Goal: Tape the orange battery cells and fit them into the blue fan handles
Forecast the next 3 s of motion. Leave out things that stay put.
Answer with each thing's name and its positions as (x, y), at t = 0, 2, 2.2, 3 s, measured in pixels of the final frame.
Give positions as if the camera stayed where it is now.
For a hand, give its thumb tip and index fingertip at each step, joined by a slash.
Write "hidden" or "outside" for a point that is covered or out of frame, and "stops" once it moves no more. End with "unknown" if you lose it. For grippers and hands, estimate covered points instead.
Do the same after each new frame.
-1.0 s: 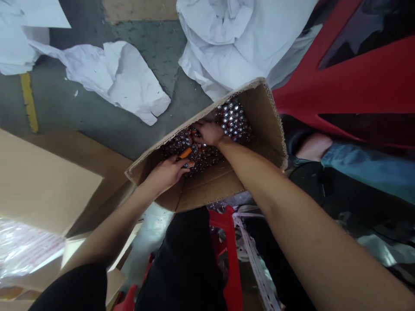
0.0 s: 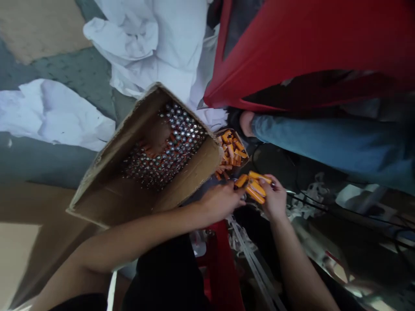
small cardboard tray of batteries: (231, 151) (225, 155) (224, 154) (221, 158)
orange battery cell: hidden (220, 128) (220, 128) (217, 111)
left hand: (242, 201)/(241, 195) (207, 169)/(207, 175) (211, 173)/(209, 176) (213, 170)/(214, 166)
right hand: (259, 178)/(262, 176) (240, 148)/(239, 145) (243, 150)/(243, 144) (223, 120)/(218, 121)

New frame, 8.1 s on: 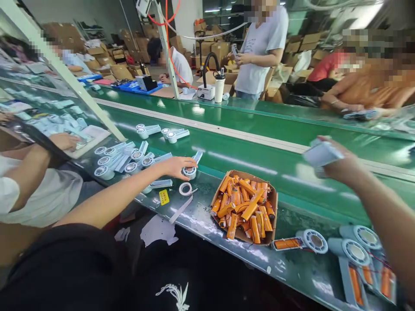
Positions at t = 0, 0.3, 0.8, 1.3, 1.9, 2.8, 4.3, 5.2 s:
white tape roll: (185, 188) (185, 188) (185, 188) (182, 190) (161, 214) (156, 221) (189, 220) (205, 236)
light blue fan housing: (322, 155) (260, 177) (209, 159) (212, 176) (182, 202) (183, 203) (188, 195) (188, 195)
orange battery cell: hidden hidden hidden hidden hidden hidden (237, 218) (228, 224)
left hand: (188, 181)/(197, 169) (174, 195)/(185, 189) (121, 234)/(129, 229) (178, 199)/(184, 197) (158, 222)/(165, 220) (153, 231)/(157, 229) (182, 223)/(187, 226) (200, 238)/(209, 241)
right hand: (302, 155)/(298, 154) (258, 176)/(249, 171) (207, 176)/(205, 174) (209, 175)/(202, 171) (180, 223)/(179, 205) (184, 222)/(181, 206) (230, 224)/(239, 215) (221, 232)/(227, 215)

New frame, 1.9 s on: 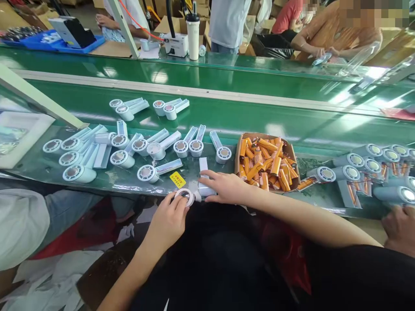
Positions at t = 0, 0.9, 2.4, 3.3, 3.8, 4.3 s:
white tape roll: (184, 198) (184, 206) (224, 193) (244, 201) (242, 194) (255, 170)
light blue fan housing: (206, 179) (205, 179) (212, 169) stops
orange battery cell: hidden hidden (264, 177) (270, 182) (262, 189) (357, 159)
left hand: (185, 206)/(191, 202) (185, 217)/(189, 214) (220, 198)/(228, 198) (243, 204)/(252, 204) (243, 200)/(248, 201) (261, 180)/(259, 176)
right hand: (208, 199)/(199, 183) (211, 198)/(200, 184) (259, 183)/(264, 173) (272, 191)/(267, 174) (262, 196)/(257, 176) (349, 165)/(371, 158)

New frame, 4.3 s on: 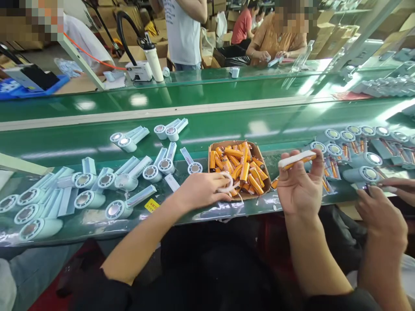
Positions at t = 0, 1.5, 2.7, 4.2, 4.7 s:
white tape roll: (224, 182) (218, 181) (218, 181) (194, 198) (204, 225)
orange battery cell: (297, 160) (227, 131) (260, 127) stops
orange battery cell: hidden hidden hidden (208, 190) (244, 229)
light blue fan housing: hidden (220, 138) (261, 124) stops
left hand: (228, 193)/(227, 188) (218, 133)/(218, 135) (190, 246)/(200, 239) (196, 200)/(194, 183) (204, 224)/(203, 203)
right hand: (296, 165)/(312, 154) (226, 133)/(221, 130) (259, 248)/(253, 249) (209, 176)/(208, 176) (232, 218)/(234, 174)

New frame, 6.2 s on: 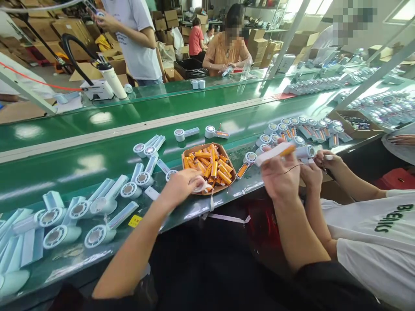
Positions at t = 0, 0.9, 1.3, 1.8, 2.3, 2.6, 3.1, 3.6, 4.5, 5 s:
white tape roll: (200, 184) (194, 179) (194, 179) (194, 179) (194, 179) (197, 181) (199, 199) (184, 202) (197, 213) (205, 200)
orange battery cell: (278, 154) (208, 126) (203, 135) (213, 133) (226, 131) stops
orange battery cell: hidden hidden hidden hidden hidden hidden hidden (212, 172) (204, 211) (216, 177)
light blue fan housing: (185, 133) (197, 139) (198, 140) (199, 139) (221, 128) stops
left hand: (202, 183)/(203, 178) (190, 143)/(193, 144) (196, 137)/(198, 137) (199, 134)/(201, 135) (195, 176)/(195, 175) (195, 184)/(195, 186) (200, 203)/(202, 201) (182, 210)/(184, 207) (188, 215)/(190, 218) (200, 203)/(206, 197)
right hand: (272, 156)/(278, 142) (203, 127)/(206, 122) (200, 138)/(201, 134) (198, 143)/(199, 140) (220, 176)/(219, 180) (203, 194)/(205, 197) (210, 217)/(211, 222) (218, 177)/(208, 172) (202, 211)/(208, 211) (229, 169)/(228, 164)

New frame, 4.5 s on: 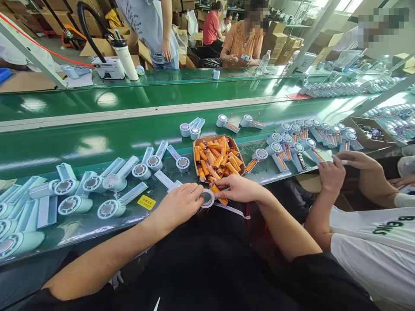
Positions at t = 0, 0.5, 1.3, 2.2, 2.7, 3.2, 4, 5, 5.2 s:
white tape roll: (206, 199) (215, 187) (212, 169) (212, 169) (212, 169) (213, 171) (190, 181) (206, 186) (208, 188)
orange battery cell: (219, 195) (238, 158) (249, 120) (171, 128) (171, 127) (192, 130) stops
orange battery cell: hidden hidden hidden hidden hidden hidden (213, 147) (219, 168) (219, 169)
light blue fan housing: (197, 130) (197, 130) (213, 122) (172, 134) (172, 129) (185, 128) stops
left hand: (198, 199)/(200, 202) (210, 189)/(216, 184) (208, 134)/(207, 134) (182, 135)/(180, 133) (183, 129)/(184, 127) (212, 175)/(213, 173) (186, 188)/(195, 184) (209, 189)/(208, 187) (215, 192)/(211, 194)
right hand: (213, 196)/(219, 197) (245, 159)/(243, 155) (258, 147)/(262, 142) (184, 137)/(182, 135) (188, 135)/(185, 134) (219, 179)/(219, 184) (211, 150)/(206, 144) (213, 174)/(217, 163) (224, 165)/(228, 156)

